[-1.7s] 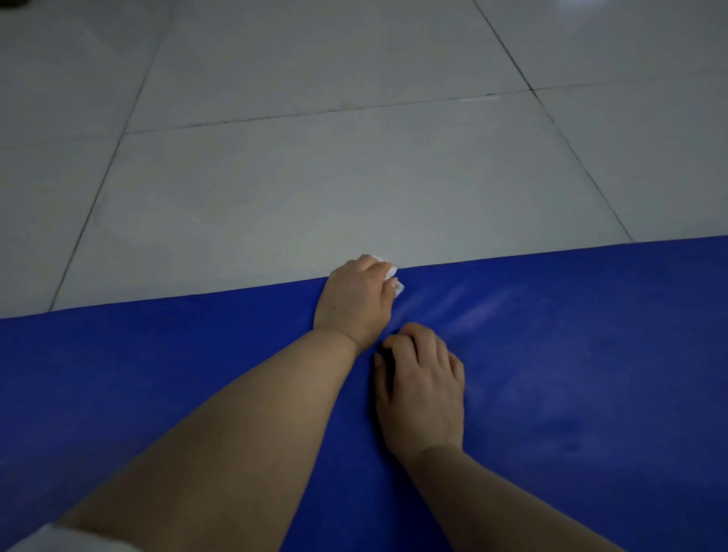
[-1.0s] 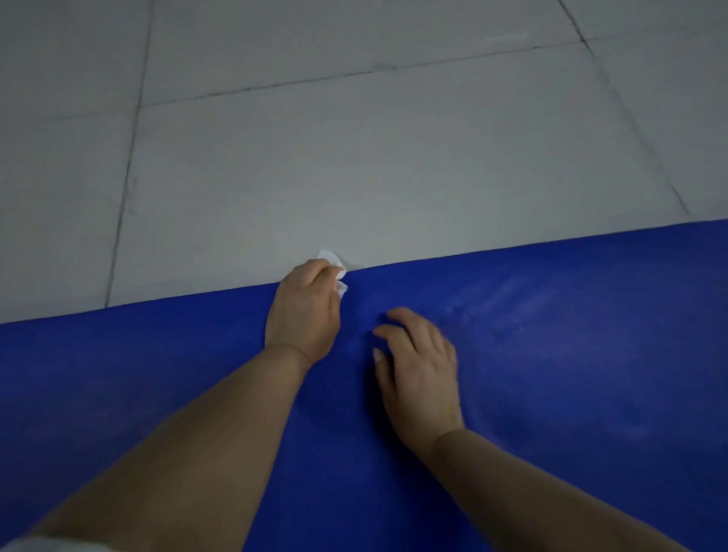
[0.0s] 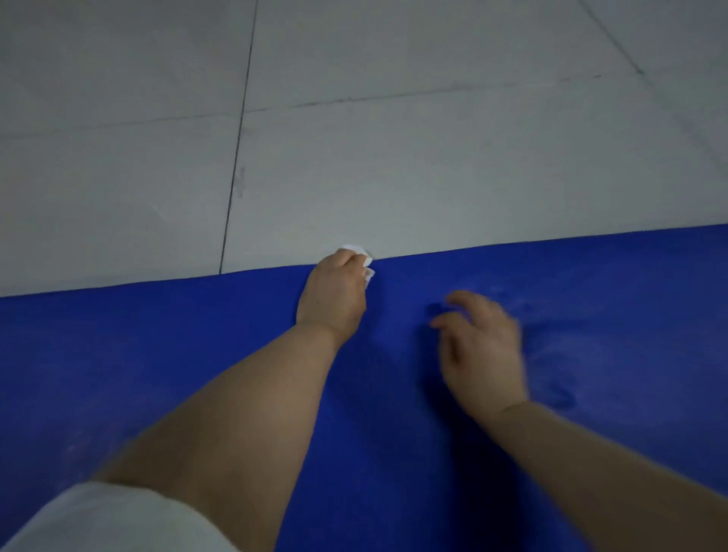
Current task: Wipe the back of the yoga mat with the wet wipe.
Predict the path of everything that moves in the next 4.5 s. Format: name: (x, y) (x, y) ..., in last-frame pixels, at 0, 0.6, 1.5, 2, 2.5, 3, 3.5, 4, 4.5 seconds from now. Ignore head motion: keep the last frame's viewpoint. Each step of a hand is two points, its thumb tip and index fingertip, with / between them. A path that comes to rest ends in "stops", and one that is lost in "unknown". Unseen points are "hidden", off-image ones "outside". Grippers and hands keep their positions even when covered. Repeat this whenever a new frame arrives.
white wet wipe: (359, 259) (223, 275) (145, 278) (148, 272) (70, 291) outside outside outside outside
left hand: (359, 271)/(360, 268) (214, 285)/(221, 290) (140, 294)/(149, 286) (151, 283)/(159, 279) (48, 291)/(69, 289) outside outside outside outside
right hand: (453, 331)/(434, 322) (336, 355)/(330, 354) (170, 373)/(180, 375) (167, 374)/(182, 373) (36, 429)/(16, 430) outside outside outside outside

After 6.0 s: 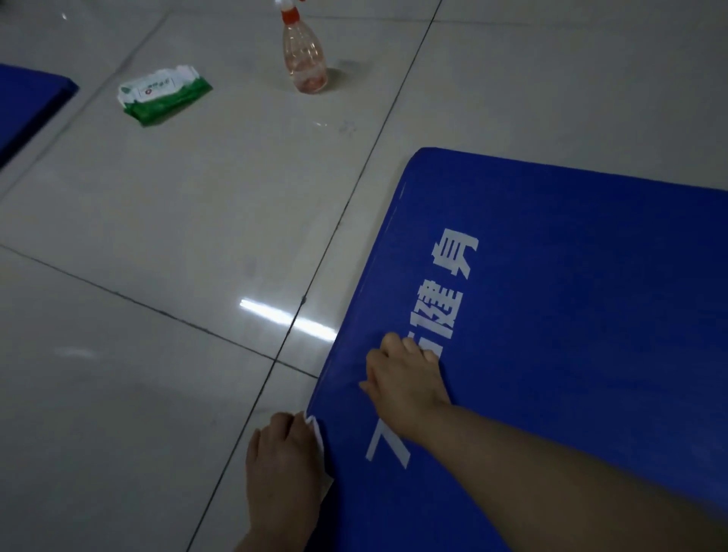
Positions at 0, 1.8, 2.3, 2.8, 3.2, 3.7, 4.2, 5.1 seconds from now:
white wet wipe: (317, 450) outside outside outside outside outside outside outside
left hand: (303, 423)/(303, 442) outside unknown
right hand: (359, 369)/(371, 363) outside outside outside outside outside/(351, 550) outside outside

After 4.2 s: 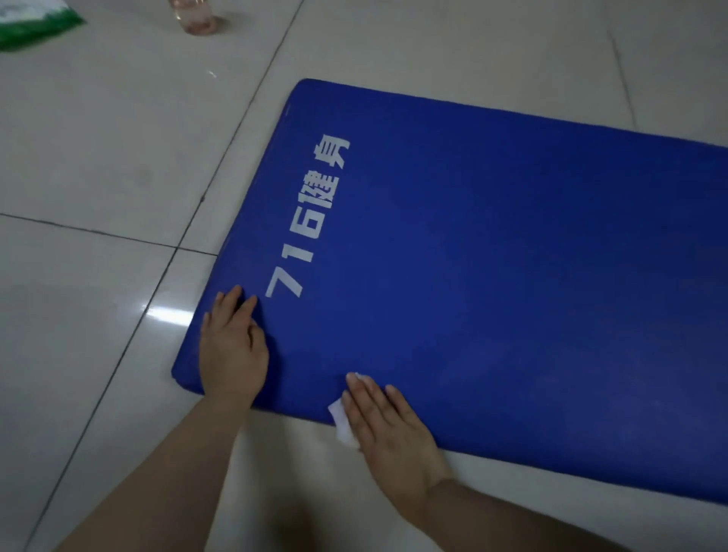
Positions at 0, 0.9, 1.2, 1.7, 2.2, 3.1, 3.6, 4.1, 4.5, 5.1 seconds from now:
white wet wipe: (345, 419) (434, 430) (529, 451) (665, 476) (691, 485) outside outside outside outside outside
left hand: (246, 328)/(249, 303) (460, 310)/(471, 280) (527, 361)/(535, 326) (572, 419)/(588, 381) (685, 426)/(662, 394) (705, 426)/(659, 397) outside outside outside outside
right hand: (369, 435)/(355, 386) (462, 458)/(435, 417) (566, 484)/(529, 437) (701, 505)/(667, 449) (727, 502)/(694, 452) outside outside outside outside outside

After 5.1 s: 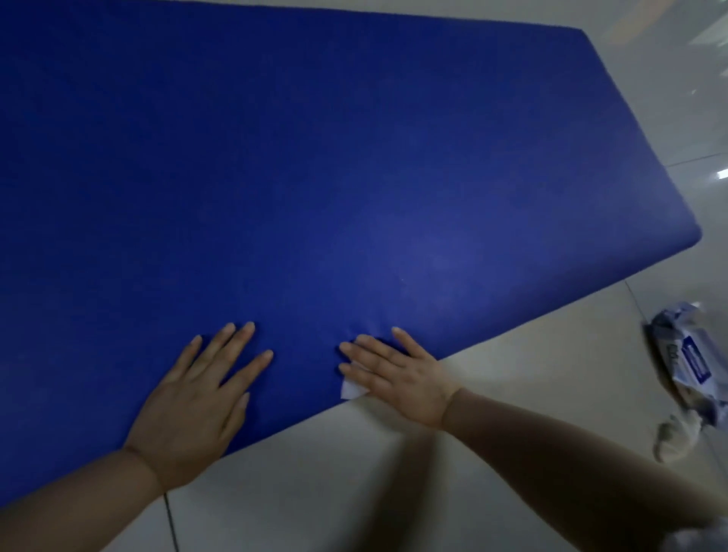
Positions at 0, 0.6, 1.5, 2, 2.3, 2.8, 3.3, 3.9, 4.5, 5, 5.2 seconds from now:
white wet wipe: (354, 386) (373, 374) (358, 377) (426, 353) (467, 333) (499, 320) (495, 321) (557, 293) (606, 265) (596, 265) (599, 264)
left hand: (249, 380)/(258, 355) (267, 385)/(278, 299) (316, 317)/(316, 283) (402, 307)/(383, 279) (425, 311)/(403, 272) (449, 306)/(426, 284) (440, 314)/(416, 291) (510, 299)/(510, 259) (560, 272)/(542, 253) (576, 267)/(558, 247) (577, 265)/(564, 241)
right hand: (383, 386)/(346, 352) (388, 394)/(362, 342) (369, 380)/(344, 357) (447, 353)/(414, 330) (495, 336)/(459, 310) (508, 325)/(492, 295) (506, 327)/(486, 295) (571, 294)/(545, 273) (621, 277)/(597, 251) (601, 279)/(580, 267) (605, 275)/(585, 262)

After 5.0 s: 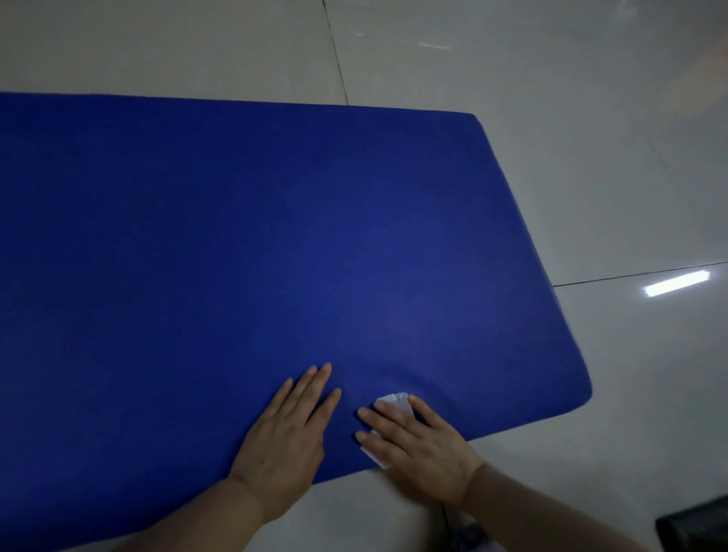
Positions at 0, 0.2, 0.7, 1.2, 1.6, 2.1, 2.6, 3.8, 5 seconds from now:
white wet wipe: (388, 423) (396, 423) (484, 402) (520, 398) (590, 383) (574, 346) (541, 265) (556, 326) outside
left hand: (315, 435)/(328, 391) (322, 430)/(336, 385) (367, 420)/(383, 378) (389, 410)/(406, 369) (395, 402)/(411, 362) (417, 360)/(422, 332) (430, 355)/(431, 320) (432, 347)/(430, 323) outside/(565, 546)
right hand: (390, 448)/(362, 424) (402, 442)/(373, 417) (480, 430)/(464, 386) (516, 403)/(526, 367) (582, 398)/(607, 374) (578, 352)/(576, 344) (545, 264)/(539, 271) (556, 323)/(560, 305) outside

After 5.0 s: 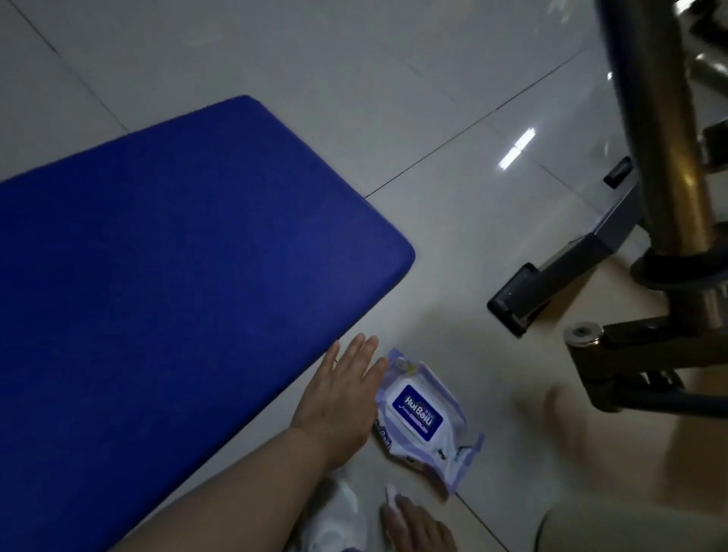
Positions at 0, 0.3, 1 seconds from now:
white wet wipe: (392, 499) (433, 482) outside
left hand: (375, 384)/(384, 337) (396, 351)/(407, 302) (600, 364)/(700, 277)
right hand: (404, 494)/(398, 499) (412, 425)/(407, 390) outside

